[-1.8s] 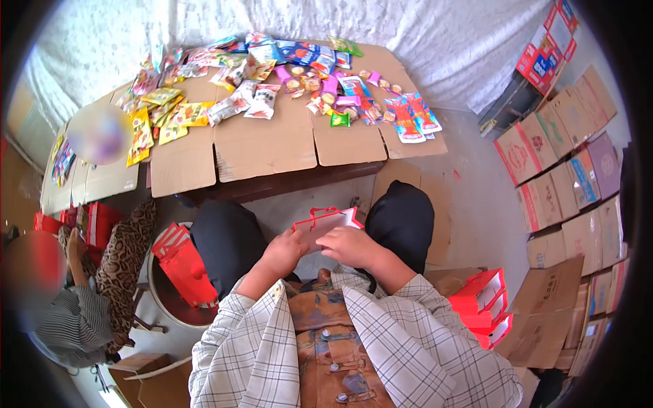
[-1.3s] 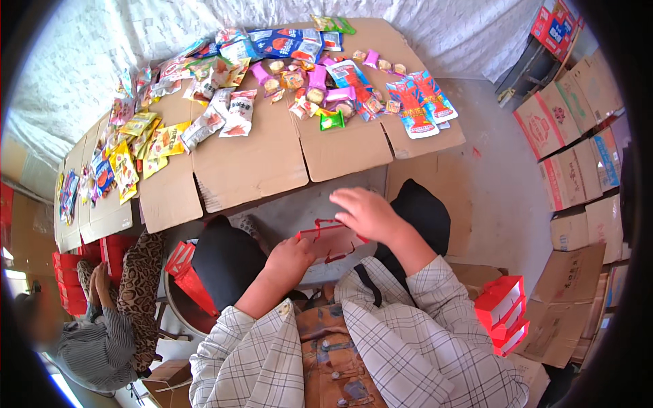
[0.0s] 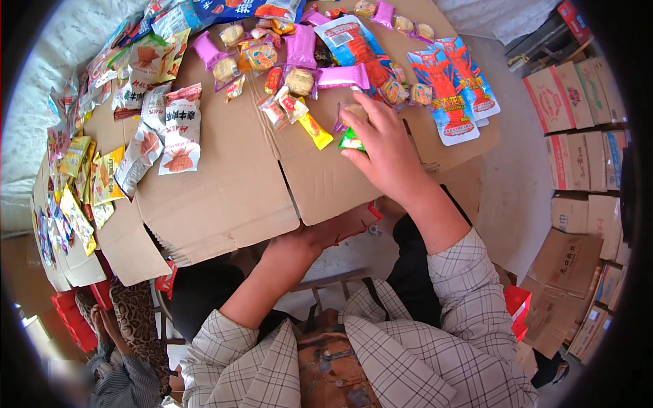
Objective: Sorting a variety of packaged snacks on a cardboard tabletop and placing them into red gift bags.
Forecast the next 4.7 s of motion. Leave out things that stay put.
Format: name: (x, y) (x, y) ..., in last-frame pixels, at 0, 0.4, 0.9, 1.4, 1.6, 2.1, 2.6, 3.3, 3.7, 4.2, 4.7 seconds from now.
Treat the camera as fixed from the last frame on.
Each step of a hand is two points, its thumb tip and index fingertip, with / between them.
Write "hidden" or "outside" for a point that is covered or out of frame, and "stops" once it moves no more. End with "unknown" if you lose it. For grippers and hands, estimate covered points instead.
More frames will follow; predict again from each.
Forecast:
red paper gift bag: (347, 224) (344, 227) (334, 229) (342, 224) (347, 225) (323, 242) (355, 223) (336, 228) (333, 230) (324, 236) (351, 221)
small green candy packet: (351, 140) (306, 125) (310, 143) (313, 161) (346, 164) (346, 196) (345, 219) hidden hidden hidden hidden
bunch of red and white wrapped candies: (283, 107) (283, 107) (263, 131) (282, 122) (318, 155) hidden hidden hidden hidden hidden hidden
yellow candy bar: (314, 129) (308, 117) (300, 104) (300, 107) (300, 109) (316, 127) stops
small red wrapped candy: (273, 80) (273, 80) (273, 80) (273, 80) (273, 80) (273, 80) (273, 80) (271, 82) (251, 132) hidden hidden
bunch of small orange wrapped snacks: (407, 94) (407, 94) (407, 94) (407, 94) (407, 94) (407, 94) (407, 94) (407, 94) (407, 94) (407, 94) (390, 102)
left hand: (310, 253)/(319, 244) (310, 252)/(325, 239) (308, 248)/(323, 233) (308, 248)/(324, 235) (309, 253)/(319, 242) (304, 262)/(321, 250) (306, 262)/(308, 259) (305, 258)/(310, 250) (304, 258)/(313, 244) (306, 259)/(312, 252) (307, 259)/(310, 254)
right hand: (348, 151)/(347, 113) (303, 139)/(299, 103) (270, 157)/(262, 137) (281, 129)/(273, 113) (319, 124)/(301, 115) (336, 239)/(336, 236) (419, 100)/(415, 91) (276, 116)/(271, 84) (259, 138)/(257, 129) (331, 227)/(343, 215) (383, 118)/(387, 88)

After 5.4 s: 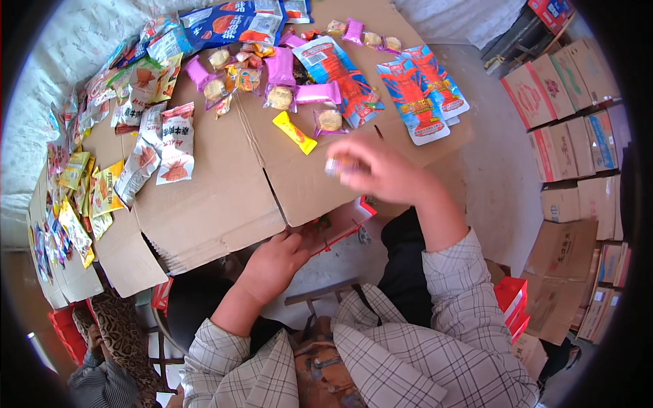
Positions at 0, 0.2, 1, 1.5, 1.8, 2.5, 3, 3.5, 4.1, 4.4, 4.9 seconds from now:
red paper gift bag: (337, 224) (317, 246) (335, 232) (329, 231) (320, 235) (325, 232) (316, 243) (329, 232) (328, 233) (332, 232) (337, 233)
yellow candy bar: (295, 133) (295, 133) (295, 133) (295, 133) (295, 133) (295, 133) (295, 133) (277, 111) stops
bunch of small orange wrapped snacks: (345, 165) (314, 244) hidden hidden hidden hidden hidden hidden hidden hidden hidden
pink snack packet: (317, 94) (317, 94) (317, 94) (318, 87) (278, 62) (260, 88) (310, 239) hidden hidden hidden hidden
pink snack packet: (280, 66) (280, 66) (280, 66) (280, 66) (280, 66) (280, 74) (319, 237) hidden hidden hidden hidden
round biscuit in clear purple wrapper: (330, 121) (330, 121) (330, 121) (330, 121) (330, 121) (330, 121) (330, 121) (326, 103) (328, 96) stops
blue and red crayfish snack packet: (340, 80) (340, 80) (340, 80) (340, 80) (340, 80) (340, 80) (340, 80) (340, 80) (338, 68) (344, 51) (333, 203)
left hand: (295, 263)/(302, 256) (299, 264)/(311, 255) (297, 270)/(300, 264) (296, 266)/(299, 261) (293, 268)/(295, 263) (291, 270)/(293, 265) (288, 275)/(294, 270) (291, 277)/(296, 270) (291, 274)/(296, 267) stops
right hand: (343, 182)/(332, 159) (324, 250)/(318, 239) (322, 140)/(319, 125) (333, 95)/(331, 77) (286, 77)/(282, 51) (285, 95)/(282, 73) (334, 240)/(316, 222) (306, 158)/(296, 134) (358, 107)/(356, 82) (372, 71)/(368, 64) (361, 169)/(355, 165)

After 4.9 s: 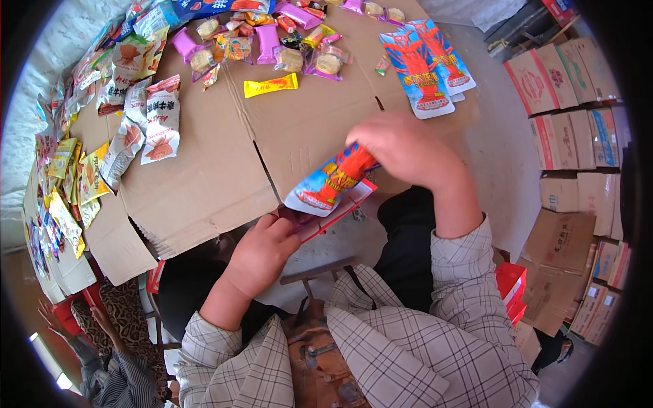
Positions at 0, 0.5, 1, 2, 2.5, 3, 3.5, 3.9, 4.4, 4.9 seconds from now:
red paper gift bag: (335, 212) (332, 206) (321, 210) (298, 220) (316, 226) (316, 220) (291, 227) (263, 235) (269, 233) (286, 223)
white snack packet with red top: (161, 119) (161, 119) (161, 119) (187, 112) (307, 200) (311, 208) hidden hidden hidden hidden
pale yellow snack packet: (154, 51) (154, 51) (154, 51) (154, 51) (154, 51) (154, 51) (154, 51) (154, 51) (148, 51) (185, 77)
left hand: (285, 250)/(293, 244) (292, 249)/(295, 244) (291, 247)/(295, 242) (274, 251)/(277, 245) (286, 261)/(290, 254) (288, 262)/(289, 255) (286, 254)/(287, 249) (286, 253)/(286, 247) (289, 251)/(288, 245) (275, 247)/(275, 244)
right hand: (362, 144)/(355, 139) (349, 127)/(346, 116) (323, 101)/(319, 85) (189, 88)/(189, 78) (322, 163)/(317, 158) (299, 173)/(303, 166) (222, 182)/(221, 175) (201, 168)/(192, 156) (175, 60)/(161, 53) (226, 52)/(210, 32)

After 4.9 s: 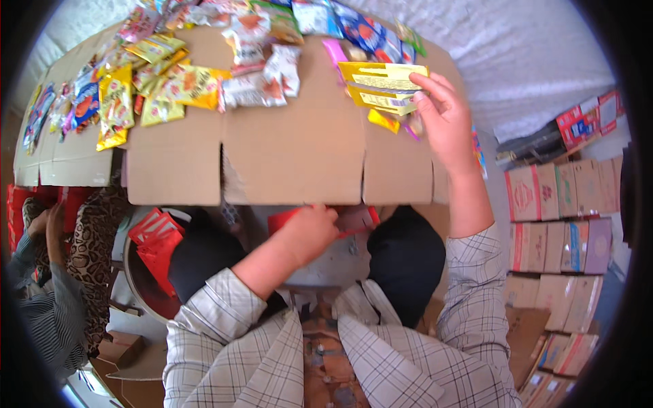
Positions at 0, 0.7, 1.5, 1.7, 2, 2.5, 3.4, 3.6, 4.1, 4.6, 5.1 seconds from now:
red paper gift bag: (342, 220) (360, 230) (335, 225) (330, 228) (328, 232) (325, 234) (363, 249) (372, 248) (364, 248) (364, 255) (369, 253)
pale yellow snack packet: (384, 87) (357, 223) hidden hidden hidden hidden hidden hidden hidden hidden hidden
dark blue snack packet: (359, 29) (359, 29) (359, 29) (359, 29) (347, 20) outside (392, 222) (421, 218) (404, 233) (400, 229) (381, 237)
light blue and white snack packet: (314, 17) (314, 17) (314, 17) (314, 17) (314, 17) (316, 1) (383, 245) (379, 240) (358, 240) hidden hidden
left hand: (324, 237)/(323, 235) (328, 243)/(331, 243) (323, 247)/(323, 244) (326, 251)/(325, 250) (328, 256)/(327, 254) (329, 258)/(328, 255) (329, 255)/(334, 256) stops
right hand: (415, 95)/(410, 76) (384, 228)/(372, 219) (387, 89)/(385, 77) (362, 56)/(364, 49) (348, 31)/(355, 15) (332, 12)/(330, 12) (411, 234)/(403, 224) (442, 226)/(439, 216) (439, 225)/(440, 203) (425, 237)/(422, 222) (401, 241)/(395, 234)

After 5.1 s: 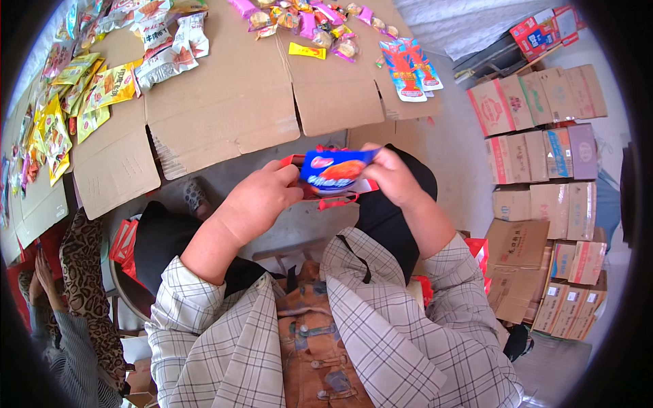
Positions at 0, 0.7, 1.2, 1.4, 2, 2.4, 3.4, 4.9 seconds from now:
red paper gift bag: (326, 189) (317, 179) (312, 183) (314, 177) (312, 195) (462, 180) (478, 321) (453, 307)
dark blue snack packet: (337, 169) (322, 190) hidden hidden hidden hidden hidden hidden
left hand: (285, 204)/(293, 199) (284, 205)/(292, 202) (281, 204)/(286, 202) (281, 202)/(285, 202) (276, 200)/(289, 190) (283, 171)/(290, 164) (248, 185)/(254, 176) (265, 193)/(263, 179)
right hand: (360, 168)/(351, 162) (320, 195)/(323, 192) (318, 197)/(313, 183) (344, 213)/(339, 198) (348, 214)/(353, 214) (490, 215)/(493, 210) (483, 325)/(482, 328) (495, 268)/(500, 261)

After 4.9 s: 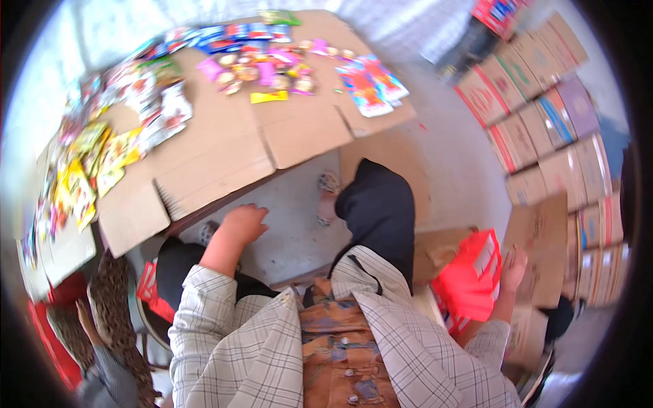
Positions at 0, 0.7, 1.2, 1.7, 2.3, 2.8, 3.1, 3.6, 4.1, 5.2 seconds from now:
left hand: (265, 228)/(262, 216) (277, 224)/(276, 218) (336, 232)/(331, 220) (338, 223)/(331, 211) stops
right hand: (510, 253)/(514, 245) (401, 195)/(400, 186) (369, 190)/(372, 180) (365, 191)/(367, 181) (370, 191)/(373, 181) stops

